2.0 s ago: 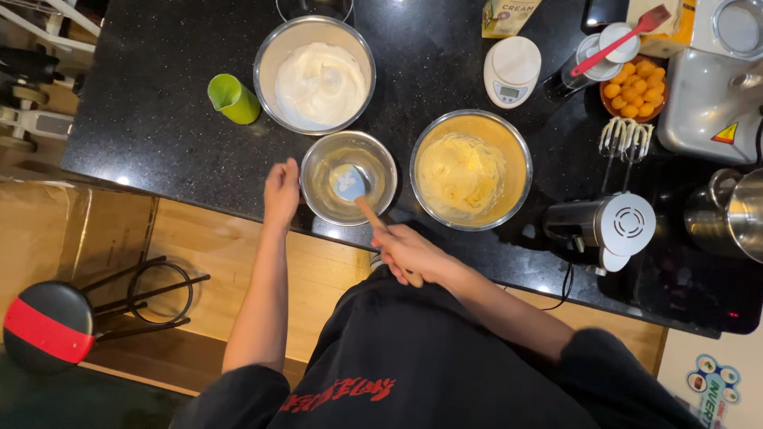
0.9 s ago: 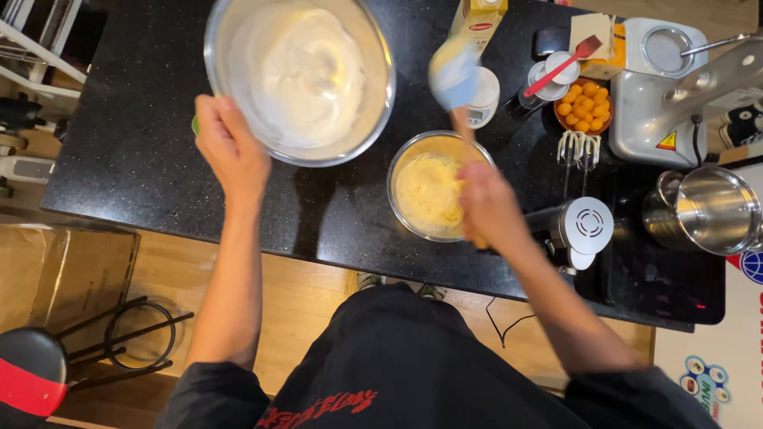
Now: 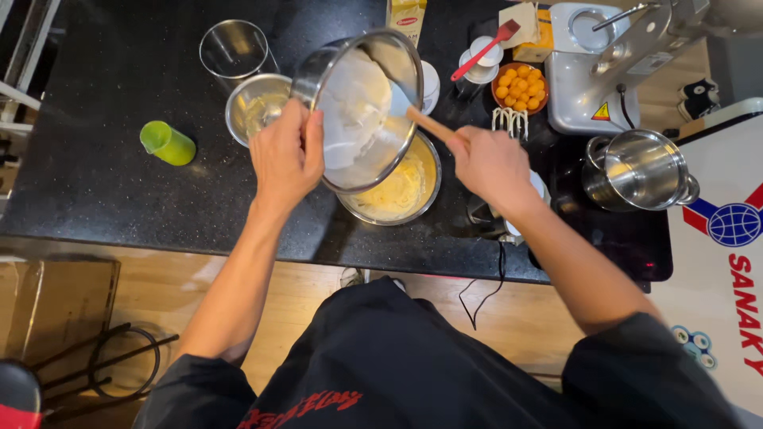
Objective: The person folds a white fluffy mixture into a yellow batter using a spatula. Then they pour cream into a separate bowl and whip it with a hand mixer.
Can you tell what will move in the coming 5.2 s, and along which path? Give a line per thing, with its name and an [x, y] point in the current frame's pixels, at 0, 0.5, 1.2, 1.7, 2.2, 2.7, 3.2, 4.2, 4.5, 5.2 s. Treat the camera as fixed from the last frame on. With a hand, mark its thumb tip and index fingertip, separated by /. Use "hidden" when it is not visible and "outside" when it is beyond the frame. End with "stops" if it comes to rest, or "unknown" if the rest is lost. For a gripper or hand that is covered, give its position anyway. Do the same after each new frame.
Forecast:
blue spatula with wooden handle: [429, 124] [411, 148] [442, 174] [420, 199] [434, 191] [414, 130] [360, 171] [418, 196] [421, 197] [408, 104]
large steel mixing bowl: [358, 112] [373, 118] [310, 95] [306, 97] [307, 97] [343, 114] [343, 102] [294, 90] [301, 89] [361, 114]
left hand: [318, 112]/[305, 139] [306, 131]/[306, 157] [261, 107]/[261, 131] [256, 109]/[254, 133] [252, 110]/[253, 132] [284, 131]/[279, 149] [271, 133]/[276, 154] [236, 118]/[244, 139] [241, 115]/[249, 137] [287, 126]/[286, 142]
right hand: [450, 142]/[455, 145] [440, 166]/[434, 185] [459, 201]/[471, 206] [431, 224]/[447, 226] [442, 219]/[455, 232] [436, 147]/[457, 161] [380, 190]/[387, 202] [431, 225]/[445, 233] [431, 226]/[447, 231] [432, 124]/[451, 133]

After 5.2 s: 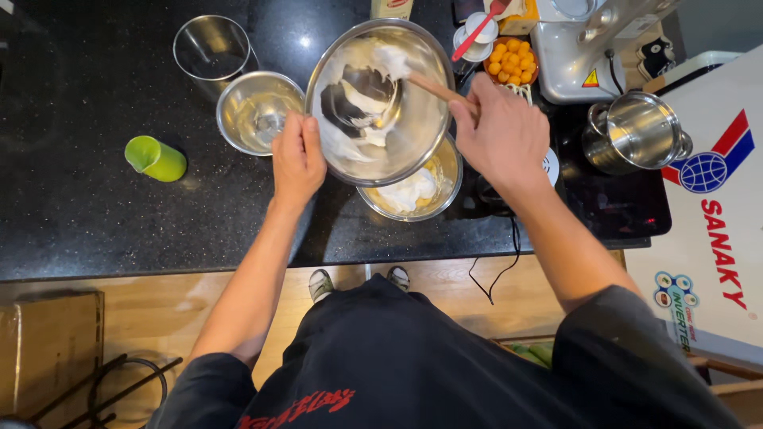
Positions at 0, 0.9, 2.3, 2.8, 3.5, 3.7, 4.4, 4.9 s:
blue spatula with wooden handle: [432, 87] [415, 121] [463, 172] [462, 170] [438, 136] [428, 178] [460, 180] [441, 180]
large steel mixing bowl: [379, 102] [391, 122] [283, 135] [269, 212] [368, 180] [363, 153] [222, 226] [190, 224]
left hand: [310, 122]/[308, 140] [340, 122]/[330, 140] [232, 181]/[246, 197] [212, 257]/[231, 271] [342, 145]/[321, 165] [325, 140]/[308, 164] [189, 280]/[206, 278] [338, 189]/[341, 187]
right hand: [458, 105]/[480, 112] [438, 117]/[461, 114] [486, 199]/[496, 203] [481, 189]/[500, 197] [476, 147]/[501, 155] [451, 183]/[468, 192] [478, 203]/[499, 205] [454, 184]/[463, 182]

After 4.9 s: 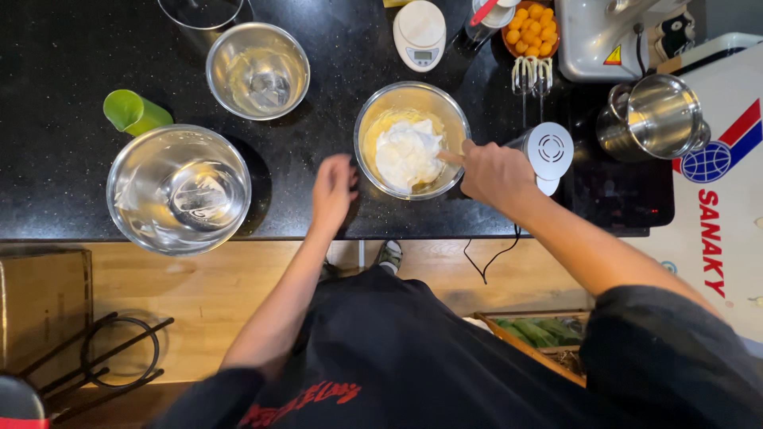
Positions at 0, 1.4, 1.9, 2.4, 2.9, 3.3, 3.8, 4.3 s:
blue spatula with wooden handle: [453, 158] [426, 160] [417, 179] [430, 189] [439, 170] [418, 172] [416, 187] [421, 188]
steel bowl of yellow batter: [412, 141] [391, 127] [407, 139] [407, 149] [415, 145] [412, 153] [419, 148] [407, 140]
left hand: [343, 161]/[346, 159] [359, 182]/[365, 197] [351, 163]/[358, 167] [345, 138]/[348, 146] [354, 165]/[353, 180] [364, 194]/[370, 200] [353, 150]/[363, 162] [340, 138]/[343, 151]
right hand: [467, 164]/[476, 163] [425, 166]/[442, 186] [422, 178]/[434, 191] [438, 201]/[448, 205] [444, 183]/[452, 188] [424, 176]/[432, 191] [424, 193]/[431, 201] [436, 194]/[432, 199]

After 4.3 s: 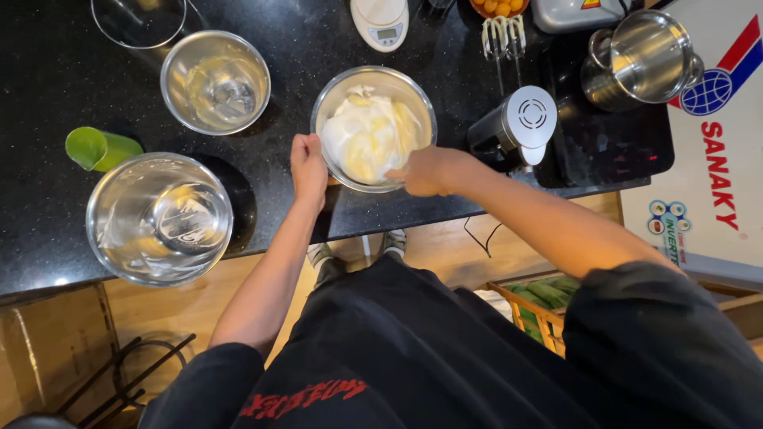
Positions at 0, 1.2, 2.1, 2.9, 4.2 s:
blue spatula with wooden handle: [399, 175] [396, 169] [397, 151] [408, 133] [400, 166]
steel bowl of yellow batter: [373, 129] [372, 128] [373, 134] [364, 114] [382, 126]
left hand: [310, 135]/[316, 148] [307, 137]/[315, 145] [341, 188]/[352, 191] [319, 155]/[324, 164] [307, 119]/[317, 133]
right hand: [415, 180]/[413, 184] [408, 177]/[417, 167] [393, 146]/[410, 165] [405, 141]/[427, 144] [412, 172]/[422, 167]

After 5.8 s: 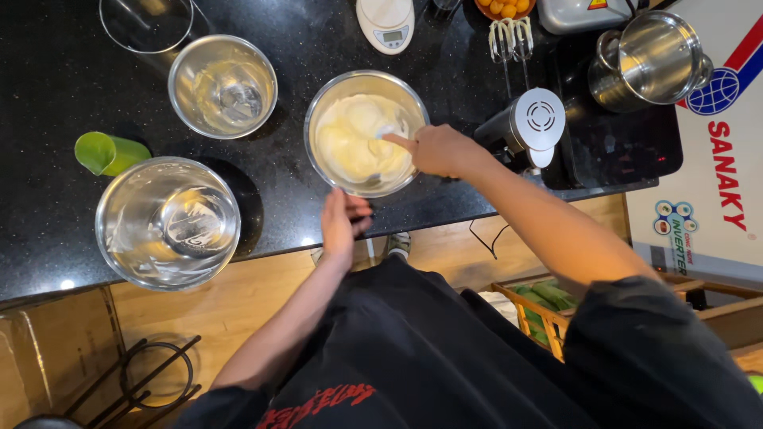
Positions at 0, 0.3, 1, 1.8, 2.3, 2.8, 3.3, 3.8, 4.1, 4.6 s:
blue spatula with wooden handle: [403, 142] [393, 185] [382, 182] [380, 150] [378, 169] [376, 184] [397, 181] [398, 153] [370, 186] [384, 197]
steel bowl of yellow batter: [367, 133] [384, 153] [370, 159] [354, 141] [363, 152] [362, 148] [363, 138] [356, 139] [358, 159] [358, 156]
left hand: [334, 190]/[354, 198] [320, 150]/[328, 161] [309, 176]/[321, 181] [337, 202]/[353, 210] [325, 200]/[339, 204] [305, 170]/[314, 175] [292, 137]/[302, 149] [293, 169]/[307, 181] [303, 189]/[314, 195] [290, 154]/[300, 166]
right hand: [398, 166]/[413, 174] [392, 189]/[419, 201] [395, 192]/[407, 189] [376, 150]/[393, 175] [378, 164]/[395, 184] [385, 191]/[399, 191] [403, 192]/[415, 181] [412, 169]/[421, 164] [375, 190]/[390, 196] [388, 202]/[404, 198]

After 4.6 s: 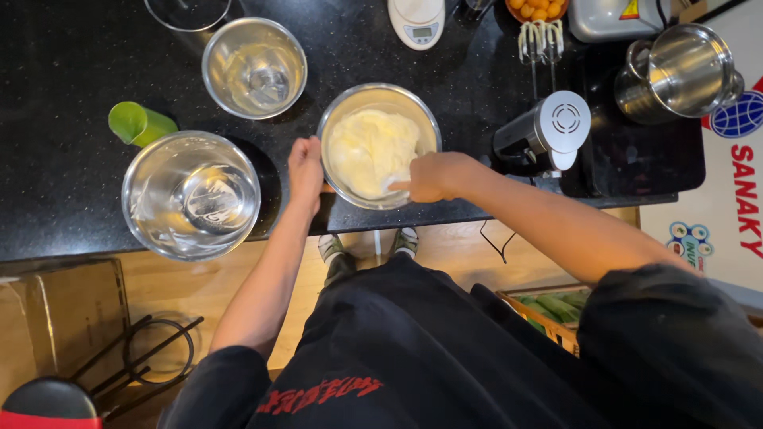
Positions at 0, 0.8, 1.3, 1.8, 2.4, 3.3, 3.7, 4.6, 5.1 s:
blue spatula with wooden handle: [403, 186] [377, 184] [390, 176] [396, 145] [394, 135] [384, 179] [396, 142] [397, 175] [407, 147]
steel bowl of yellow batter: [379, 145] [361, 160] [356, 138] [358, 128] [356, 125] [366, 149] [354, 135] [371, 138] [368, 137]
left hand: [314, 138]/[322, 150] [304, 186]/[312, 190] [285, 145]/[298, 154] [295, 171]/[314, 180] [304, 178]/[325, 182] [298, 150]/[315, 157] [290, 184]/[325, 192] [282, 123]/[315, 149] [281, 147]/[313, 158]
right hand: [406, 191]/[422, 190] [393, 192]/[400, 189] [401, 182]/[406, 170] [397, 157]/[415, 155] [400, 149]/[388, 141] [377, 183]/[417, 186] [395, 156]/[408, 148] [404, 169]/[416, 168] [415, 159]/[418, 154]

